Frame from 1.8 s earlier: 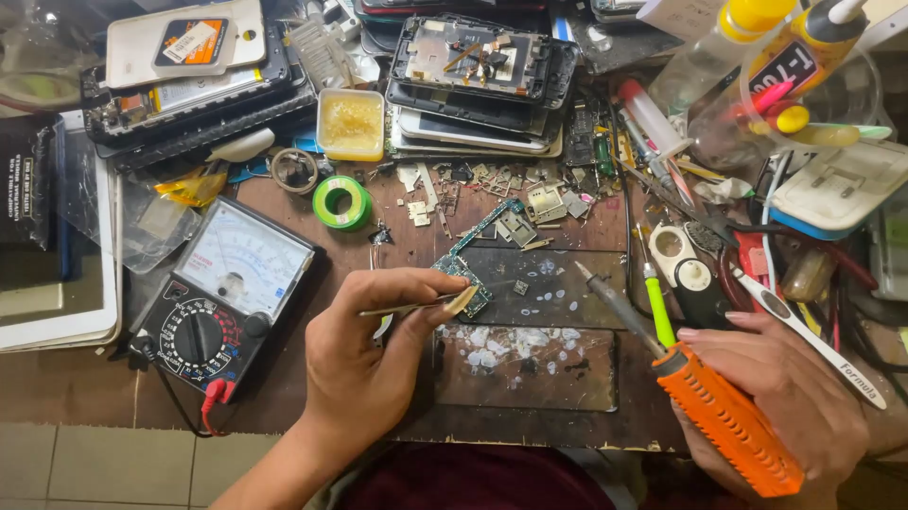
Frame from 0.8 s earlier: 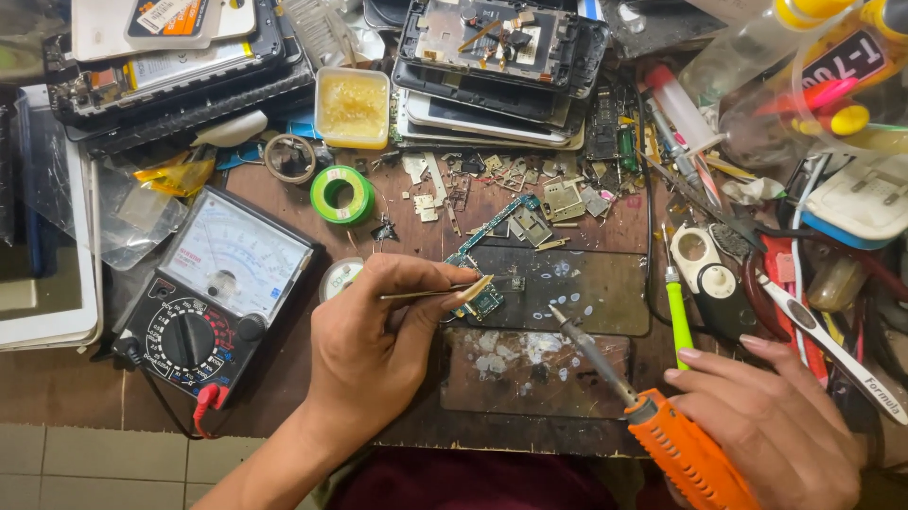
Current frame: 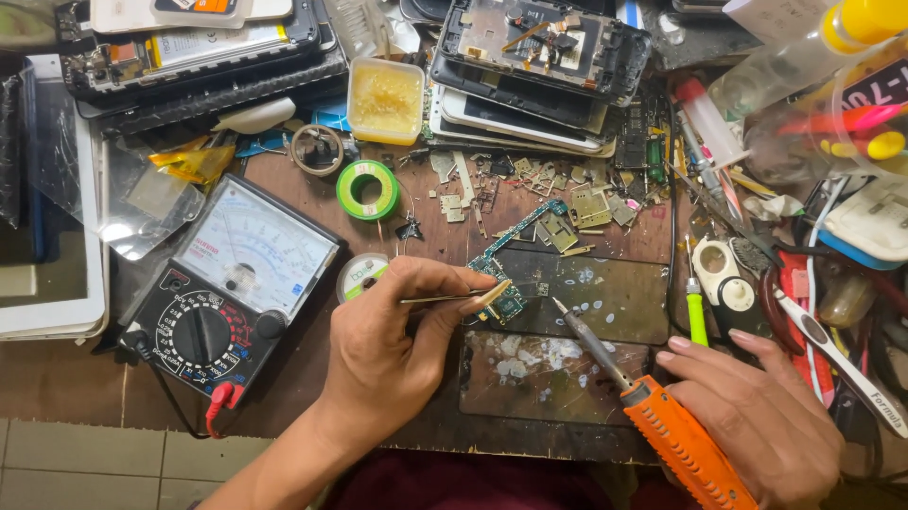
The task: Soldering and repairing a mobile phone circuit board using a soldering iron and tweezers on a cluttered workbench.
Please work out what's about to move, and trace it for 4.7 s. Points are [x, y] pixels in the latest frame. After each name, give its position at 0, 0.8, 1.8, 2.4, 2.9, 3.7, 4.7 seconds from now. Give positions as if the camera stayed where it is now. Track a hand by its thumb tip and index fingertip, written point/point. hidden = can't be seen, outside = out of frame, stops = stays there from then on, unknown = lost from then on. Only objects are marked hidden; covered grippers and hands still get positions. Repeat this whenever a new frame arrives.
orange-handled soldering iron: [663, 415] [656, 404] [656, 400] [659, 399] [662, 399] [664, 394] [669, 395]
right hand: [680, 406]/[659, 389] [674, 388]/[657, 382] [673, 392]/[654, 373] [673, 390]/[656, 372] [674, 393]/[657, 368] [681, 380]/[667, 367] [689, 378]/[672, 375]

